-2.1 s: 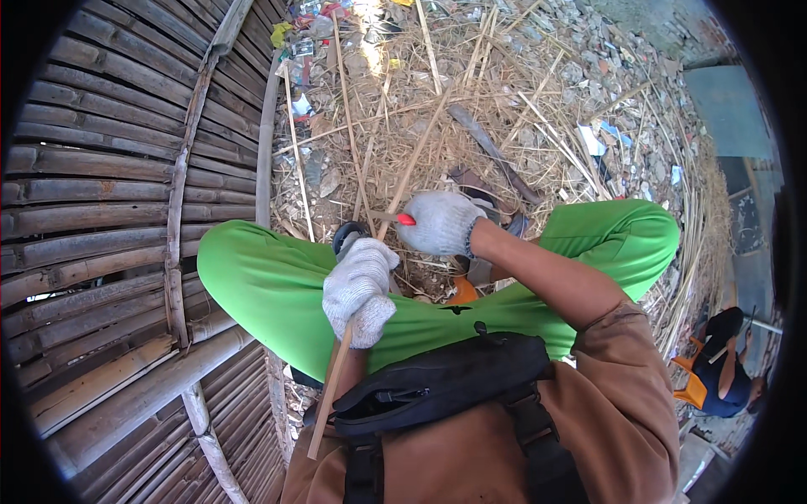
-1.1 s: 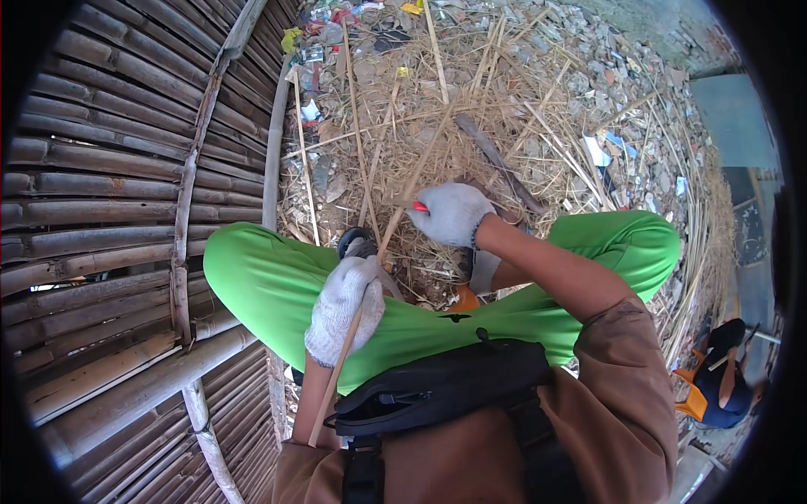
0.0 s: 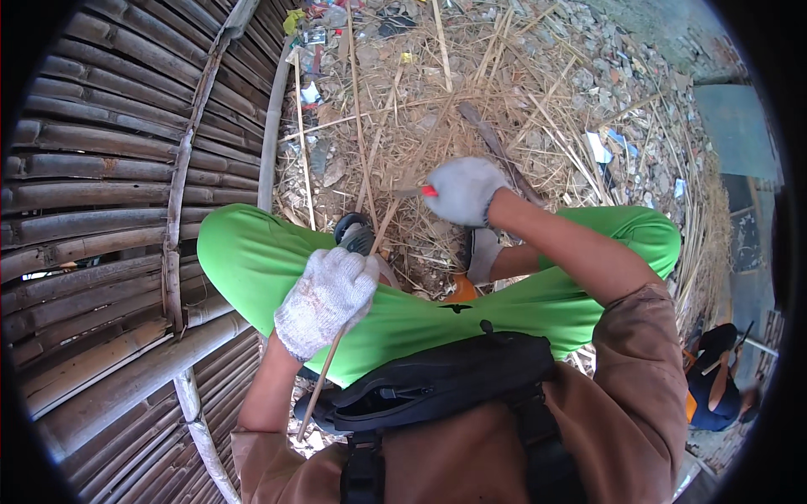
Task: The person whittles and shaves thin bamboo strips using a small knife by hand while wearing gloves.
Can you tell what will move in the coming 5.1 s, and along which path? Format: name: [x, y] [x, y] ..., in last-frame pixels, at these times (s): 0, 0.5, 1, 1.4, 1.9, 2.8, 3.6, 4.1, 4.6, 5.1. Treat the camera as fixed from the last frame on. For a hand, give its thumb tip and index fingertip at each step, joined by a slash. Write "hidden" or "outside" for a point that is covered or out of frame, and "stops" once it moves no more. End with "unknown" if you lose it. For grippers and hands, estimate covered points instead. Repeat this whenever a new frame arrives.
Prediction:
thin bamboo strip: [375, 248] [386, 250] [377, 248] [354, 232] [357, 223] [379, 218] [394, 221] [396, 227] stops
small red-handled knife: [429, 192] [420, 214] [484, 157] [419, 195] [426, 186] [421, 189] [417, 220] [426, 210] [428, 203] [443, 165]
left hand: [361, 298]/[377, 264] [370, 306]/[385, 272] [360, 304]/[375, 273] [349, 262]/[347, 245] [343, 257]/[337, 243] [349, 274]/[362, 274] [402, 308]/[399, 272] [417, 317]/[415, 277] [414, 319]/[418, 281] [417, 316]/[422, 284]
right hand: [434, 197]/[447, 196] [428, 222]/[440, 216] [481, 165]/[490, 163] [412, 201]/[432, 204] [409, 193]/[428, 193] [403, 196]/[421, 195] [416, 230]/[436, 228] [426, 221]/[445, 219] [431, 209]/[445, 206] [447, 171]/[458, 169]

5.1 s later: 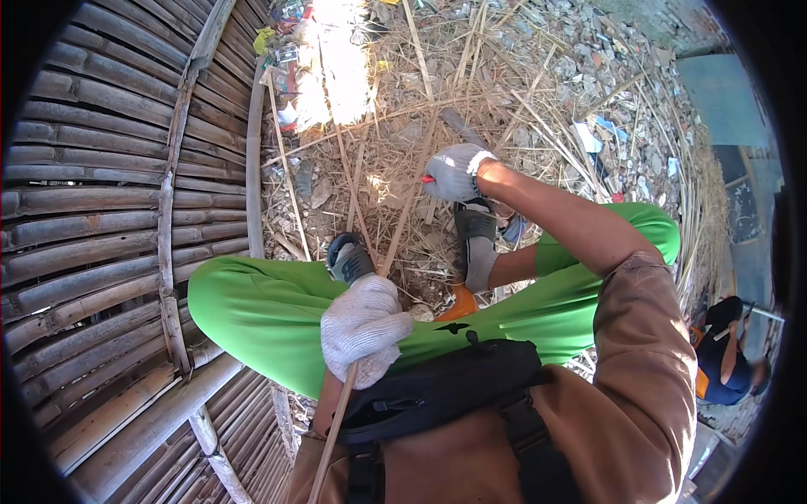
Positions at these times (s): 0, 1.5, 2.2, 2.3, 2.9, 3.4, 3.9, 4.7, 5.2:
thin bamboo strip: [385, 270] [379, 240] [380, 238] [380, 236] [372, 230] [323, 252] [320, 266] [335, 259] [343, 259]
small red-handled knife: [427, 179] [441, 145] [436, 143] [439, 139] [438, 121] [434, 140] [352, 250] [420, 175] [395, 206]
left hand: [412, 353]/[413, 324] [382, 358]/[385, 329] [389, 359]/[387, 330] [392, 357]/[389, 325] [380, 351]/[377, 322] [294, 306]/[314, 320] [306, 309]/[307, 290] [322, 317]/[324, 293] [333, 328]/[335, 298]
right hand: [432, 186]/[443, 181] [440, 152]/[455, 151] [438, 148]/[449, 148] [440, 144]/[450, 143] [438, 125]/[448, 125] [427, 144]/[438, 148] [351, 263]/[372, 261] [420, 181]/[435, 183] [394, 214]/[411, 215]

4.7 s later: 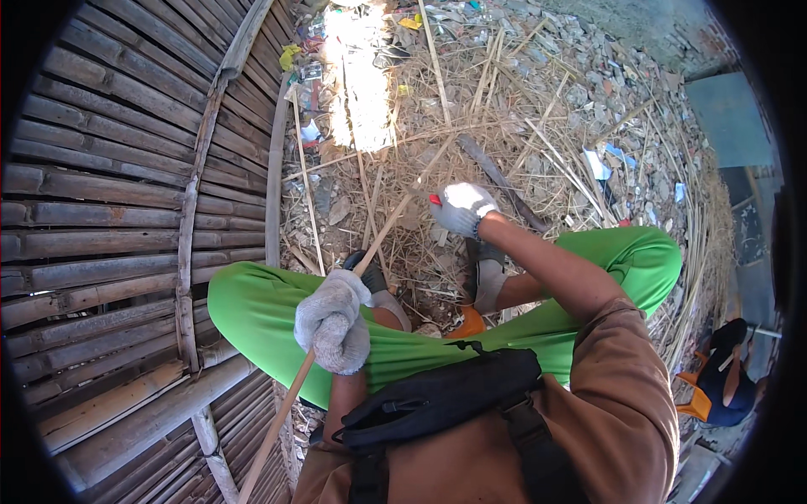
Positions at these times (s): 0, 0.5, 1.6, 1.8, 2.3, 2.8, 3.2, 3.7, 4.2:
thin bamboo strip: [357, 271] [364, 271] [364, 265] [363, 264] [369, 257] [371, 255] [372, 252] [372, 244] [344, 243]
small red-handled knife: [435, 199] [410, 227] [414, 210] [432, 195] [449, 163] [422, 199] [429, 190] [455, 156] [393, 219]
left hand: [341, 324]/[344, 301] [351, 334]/[354, 306] [350, 333]/[355, 313] [351, 331]/[357, 313] [356, 337]/[358, 321] [361, 349]/[361, 324] [363, 347]/[357, 328] [351, 329]/[353, 318] [296, 290]/[310, 314]
right hand: [435, 205]/[448, 207] [410, 234]/[426, 236] [414, 218]/[425, 221] [432, 199]/[444, 203] [445, 167]/[458, 172] [422, 206]/[432, 208] [429, 196]/[442, 199] [453, 158]/[463, 161] [394, 224]/[406, 229]

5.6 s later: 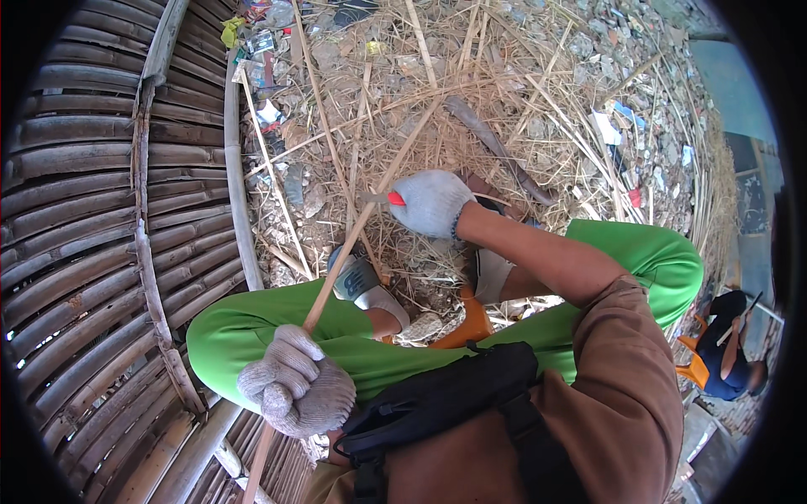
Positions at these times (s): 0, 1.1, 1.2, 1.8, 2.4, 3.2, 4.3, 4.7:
thin bamboo strip: [323, 299] [321, 307] [322, 309] [361, 276] [400, 214] [394, 234] [422, 238] [415, 234]
small red-handled knife: [395, 198] [440, 160] [435, 162] [458, 53] [425, 99] [422, 161] [575, 23] [429, 199]
left hand: [272, 395]/[304, 401] [272, 392]/[305, 383] [276, 391]/[306, 378] [346, 437]/[383, 379] [399, 259]/[413, 242] [401, 251]/[411, 255] [423, 289]/[429, 285] [417, 265]/[422, 263]
right hand: [394, 203]/[406, 204] [429, 124]/[430, 132] [422, 124]/[421, 139] [417, 48]/[421, 78] [397, 116]/[417, 124] [426, 164]/[438, 154] [566, 28]/[568, 38] [431, 202]/[445, 199]

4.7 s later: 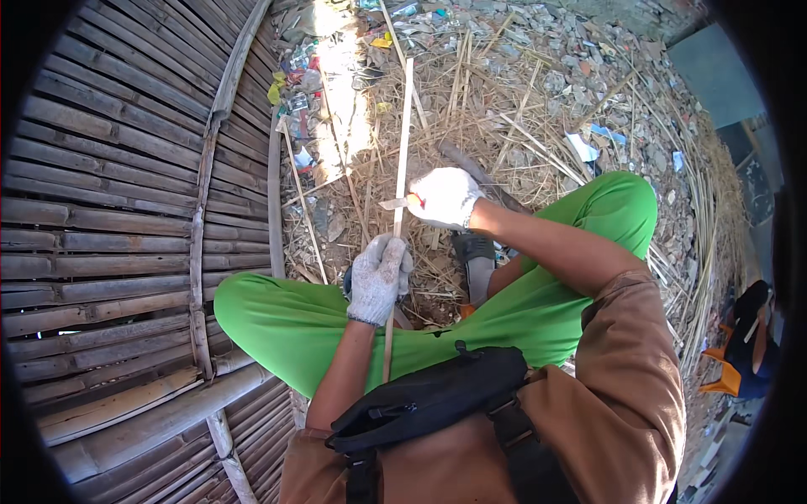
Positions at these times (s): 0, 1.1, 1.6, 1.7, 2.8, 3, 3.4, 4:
thin bamboo strip: [398, 219] [429, 218] [412, 213] [403, 217] [456, 217] [411, 218] [396, 219] [410, 217]
small red-handled knife: [412, 200] [481, 74] [442, 134] [422, 161] [523, 69] [474, 95] [403, 222] [432, 148]
left hand: [400, 242]/[406, 245] [416, 267]/[415, 262] [410, 250]/[412, 235] [401, 248]/[402, 234] [429, 279]/[436, 263] [406, 252]/[413, 242] [395, 246]/[399, 237] [405, 255]/[409, 243]
right hand: [412, 200]/[426, 202] [472, 89]/[482, 91] [434, 137]/[447, 142] [417, 165]/[431, 170] [510, 74]/[521, 81] [470, 98]/[482, 105] [410, 220]/[422, 219] [433, 157]/[448, 160]

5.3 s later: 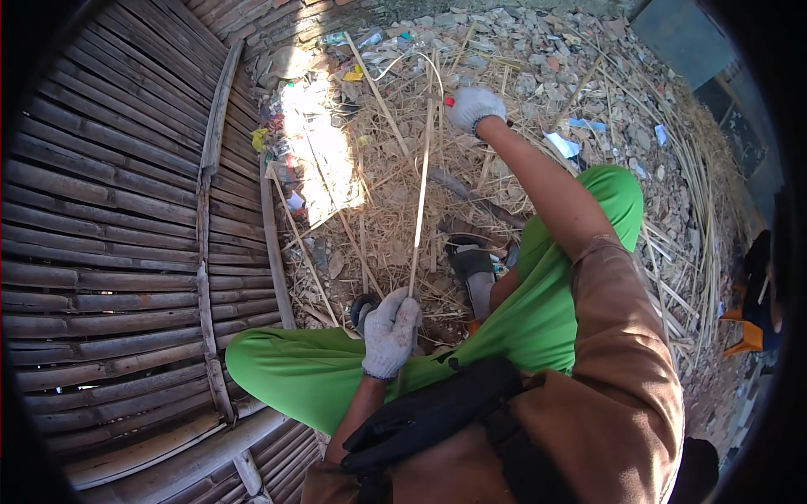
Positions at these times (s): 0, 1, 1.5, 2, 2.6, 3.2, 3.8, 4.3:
thin bamboo strip: [417, 244] [398, 246] [388, 245] [383, 252] [392, 249] [385, 252] [393, 252] [395, 252]
small red-handled knife: [449, 101] [413, 144] [429, 135] [408, 185] [413, 131] [400, 188] [411, 150] [426, 143]
left hand: [409, 300]/[412, 293] [389, 289]/[411, 287] [387, 285]/[396, 278] [384, 282]/[395, 275] [388, 294]/[407, 289] [381, 290]/[405, 288] [386, 298]/[405, 297] [400, 288]/[406, 285]
right hand: [445, 111]/[458, 112] [396, 154]/[407, 173] [409, 144]/[419, 160] [395, 196]/[413, 186] [403, 128]/[418, 131] [398, 184]/[410, 179] [409, 156]/[421, 155] [406, 145]/[418, 160]

